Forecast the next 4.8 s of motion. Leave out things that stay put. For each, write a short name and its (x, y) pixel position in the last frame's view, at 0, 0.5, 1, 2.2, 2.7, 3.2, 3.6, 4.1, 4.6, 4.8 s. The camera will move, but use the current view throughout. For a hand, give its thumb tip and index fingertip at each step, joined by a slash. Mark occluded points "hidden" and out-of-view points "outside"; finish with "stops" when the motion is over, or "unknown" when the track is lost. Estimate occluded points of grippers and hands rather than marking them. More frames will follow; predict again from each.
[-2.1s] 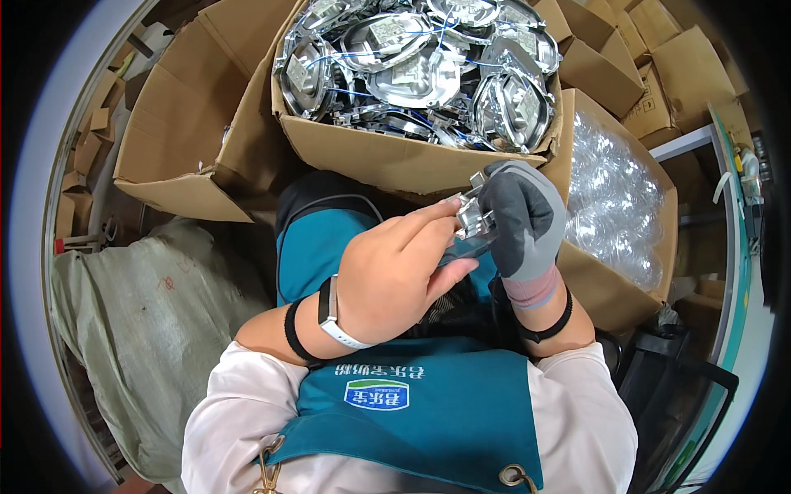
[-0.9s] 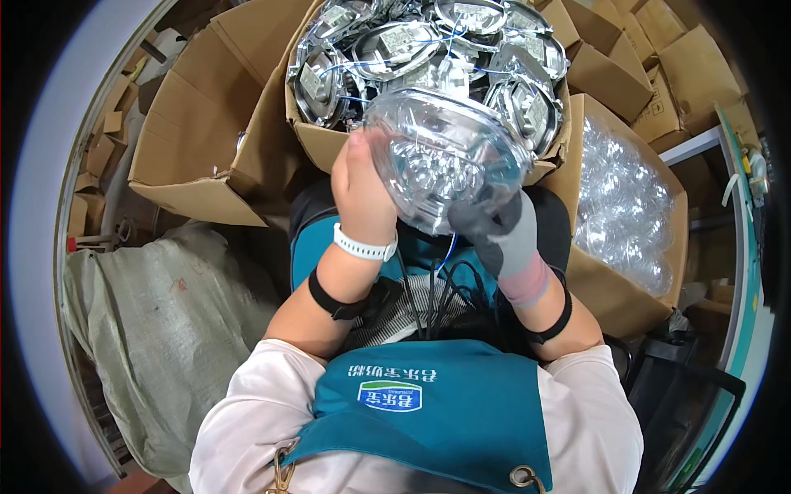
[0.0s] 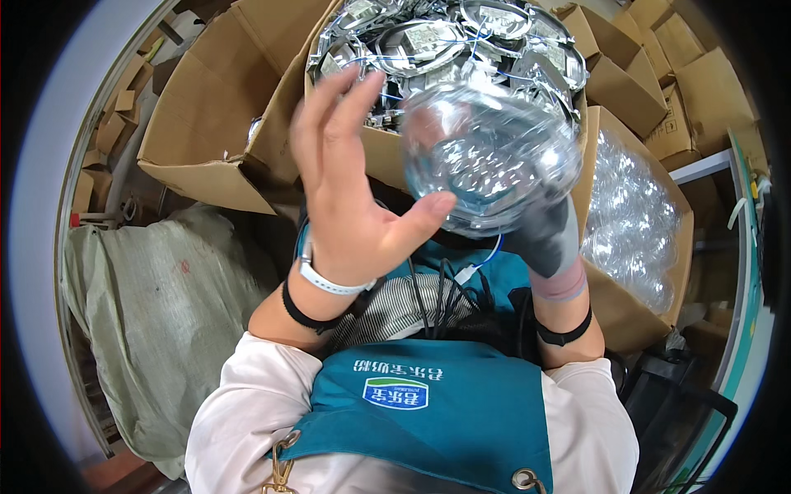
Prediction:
chrome headlight with clear cover: (489, 158) (444, 239) (441, 245) (420, 155) (418, 135) (405, 108) (269, 71) hidden hidden hidden
chrome headlight reflector: (544, 99) (544, 99) (544, 99) (544, 99) (544, 99) (544, 99) (544, 99) (544, 99) (587, 134) (601, 130)
clear plastic headlight cover: hidden hidden hidden hidden hidden hidden hidden (650, 239) (656, 216) (652, 202)
left hand: (477, 197)/(390, 74) (434, 261)/(388, 210) (423, 227)/(412, 222) (371, 150)/(413, 161) (367, 141)/(416, 158) (357, 123)/(395, 107) (209, 104)/(226, 92) (275, 63)/(239, 48) (532, 141)/(551, 134) (546, 127)/(553, 123)
right hand: (520, 180)/(497, 145) (440, 293)/(475, 202) (426, 278)/(462, 241) (625, 180)/(616, 145) (581, 238)/(593, 220) unknown

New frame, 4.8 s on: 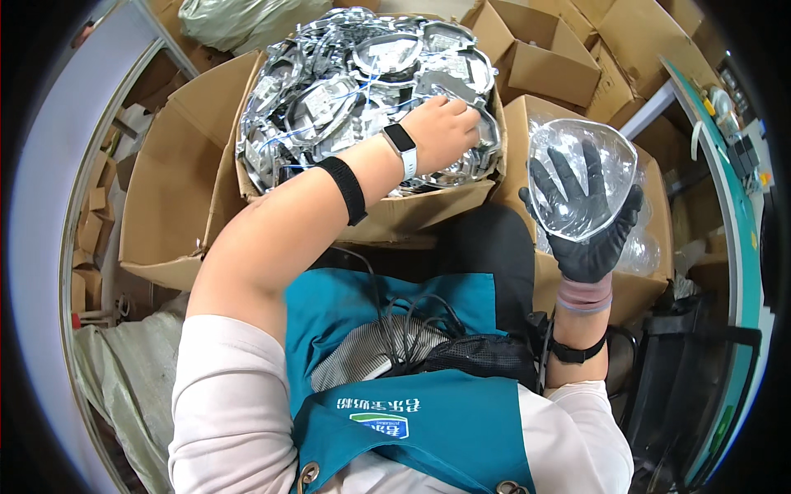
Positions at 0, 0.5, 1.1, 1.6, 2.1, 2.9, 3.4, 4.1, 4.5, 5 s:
chrome headlight reflector: (467, 141) (435, 198) (372, 230) (423, 269) (444, 261) (391, 185) (389, 183) (259, 219) (158, 212) hidden
clear plastic headlight cover: (581, 178) (471, 203) (405, 226) (446, 283) (452, 280) (391, 188) (392, 187) (251, 222) (156, 213) hidden
left hand: (456, 145)/(463, 138) (371, 259)/(382, 165) (353, 308)/(357, 160) (436, 327)/(433, 205) (447, 299)/(426, 279) (296, 193)/(333, 161) (310, 196)/(346, 176) (199, 203)/(236, 192) (134, 235)/(146, 207) (280, 161)/(266, 125)
right hand: (637, 192)/(590, 144) (416, 268)/(452, 183) (393, 308)/(426, 177) (448, 230)/(421, 204) (451, 221)/(459, 229) (416, 261)/(414, 207) (402, 270)/(411, 228) (571, 246)/(595, 218) (571, 229)/(593, 206) (656, 211)/(621, 184)

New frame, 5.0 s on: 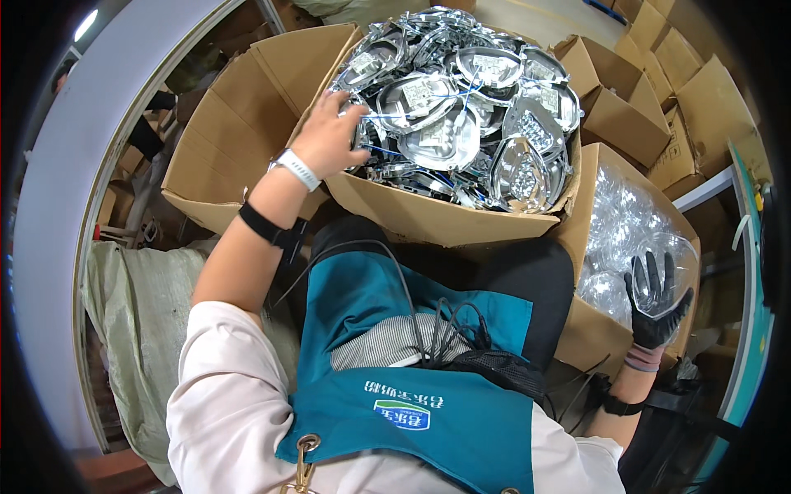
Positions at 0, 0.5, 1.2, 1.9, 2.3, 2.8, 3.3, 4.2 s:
chrome headlight reflector: (351, 123) (312, 103) (468, 225) (451, 244) (459, 257) (493, 283) (496, 283) (468, 218)
clear plastic headlight cover: (661, 274) (609, 269) (495, 226) (485, 247) (499, 260) (490, 311) (499, 298) (470, 223)
left hand: (362, 139)/(357, 100) (351, 133)/(297, 77) (473, 275)/(461, 189) (435, 319)/(446, 179) (455, 351)/(454, 180) (499, 302)/(518, 252) (496, 316)/(485, 286) (375, 195)/(413, 184)
right hand: (690, 289)/(666, 254) (668, 274)/(616, 231) (449, 268)/(510, 201) (441, 318)/(489, 215) (474, 349)/(512, 213) (522, 251)/(507, 246) (517, 243)/(516, 259) (465, 287)/(481, 248)

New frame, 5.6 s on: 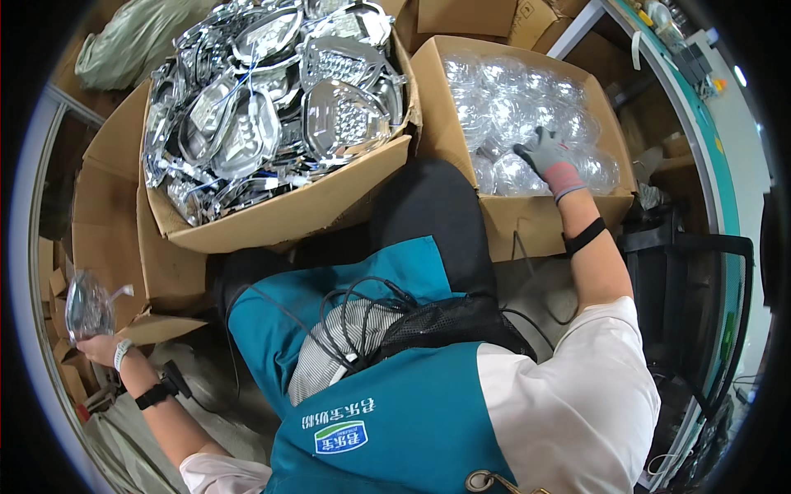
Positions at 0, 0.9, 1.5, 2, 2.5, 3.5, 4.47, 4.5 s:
chrome headlight reflector: (346, 120) (346, 120) (339, 163) (241, 259) (298, 254) (367, 246) (289, 196) (290, 192)
clear plastic headlight cover: hidden (589, 171) (367, 163) (289, 292) (288, 278) (367, 277) (263, 219) (264, 215)
left hand: (81, 334)/(84, 335) (322, 123)/(303, 102) (261, 232)/(315, 131) (228, 387)/(199, 216) (293, 402)/(220, 207) (384, 312)/(340, 223) (172, 291)/(192, 208) (170, 289)/(187, 205)
right hand: (516, 141)/(545, 122) (559, 162)/(585, 139) (360, 237)/(376, 118) (318, 371)/(245, 255) (352, 379)/(277, 211) (343, 240)/(356, 228) (335, 261)/(320, 185) (328, 285)/(310, 196)

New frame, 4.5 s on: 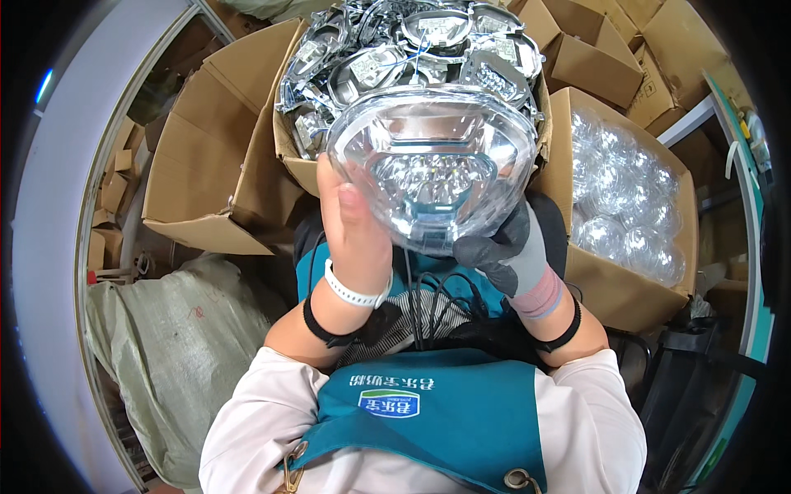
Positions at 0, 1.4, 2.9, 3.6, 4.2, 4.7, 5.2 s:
chrome headlight reflector: (431, 167) (174, 182) hidden hidden hidden hidden hidden
clear plastic headlight cover: (431, 169) (170, 181) hidden hidden hidden hidden hidden
chrome headlight reflector: (368, 72) (368, 72) (438, 121) (340, 84) (416, 119) (452, 165) (477, 221)
clear plastic headlight cover: hidden hidden (365, 107) (312, 60) (347, 96) (394, 129) (466, 226)
left hand: (329, 183)/(356, 130) (158, 196)/(162, 180) (331, 185)/(392, 78) (317, 183)/(326, 33) (297, 185)/(328, 48) (391, 267)/(368, 68) (449, 258)/(448, 204)
right hand: (453, 251)/(462, 175) (592, 234)/(612, 214) unknown

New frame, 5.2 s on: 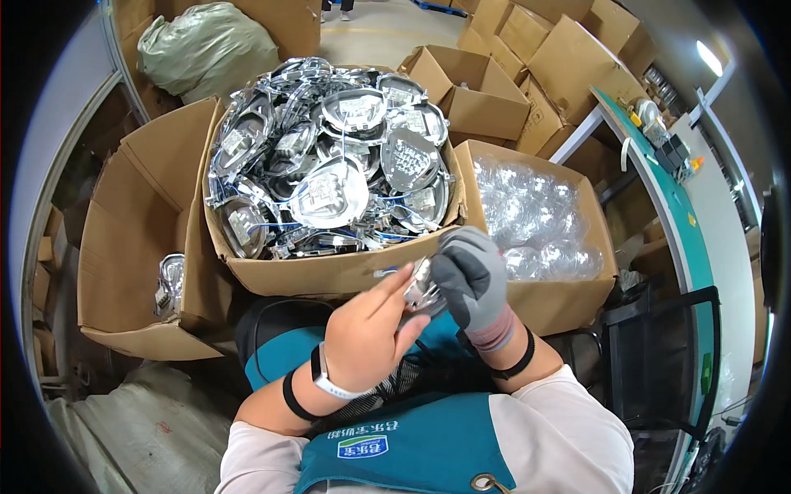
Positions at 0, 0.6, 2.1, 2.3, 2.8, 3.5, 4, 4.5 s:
chrome headlight reflector: (423, 287) (398, 300) (352, 287) (337, 296) (105, 291) hidden hidden hidden
clear plastic headlight cover: (431, 296) (442, 321) (371, 317) (360, 322) (112, 290) hidden hidden hidden
chrome headlight reflector: (329, 195) (329, 195) (329, 195) (329, 195) (329, 195) (338, 183) (382, 236) (402, 308)
clear plastic headlight cover: hidden hidden hidden hidden hidden (513, 258) (527, 228) (433, 307)
left hand: (421, 325)/(410, 281) (424, 333)/(403, 312) (298, 259)/(337, 260) (276, 270)/(319, 264) (104, 272)/(113, 265) (343, 216)/(344, 195) (347, 260)/(337, 218) (462, 403)/(358, 240)
right hand: (428, 262)/(443, 267) (470, 259)/(469, 270) (395, 351)/(419, 322) (410, 339)/(426, 294) (514, 261)/(530, 246) (504, 273)/(517, 241) (506, 266)/(535, 191) (404, 386)/(394, 266)

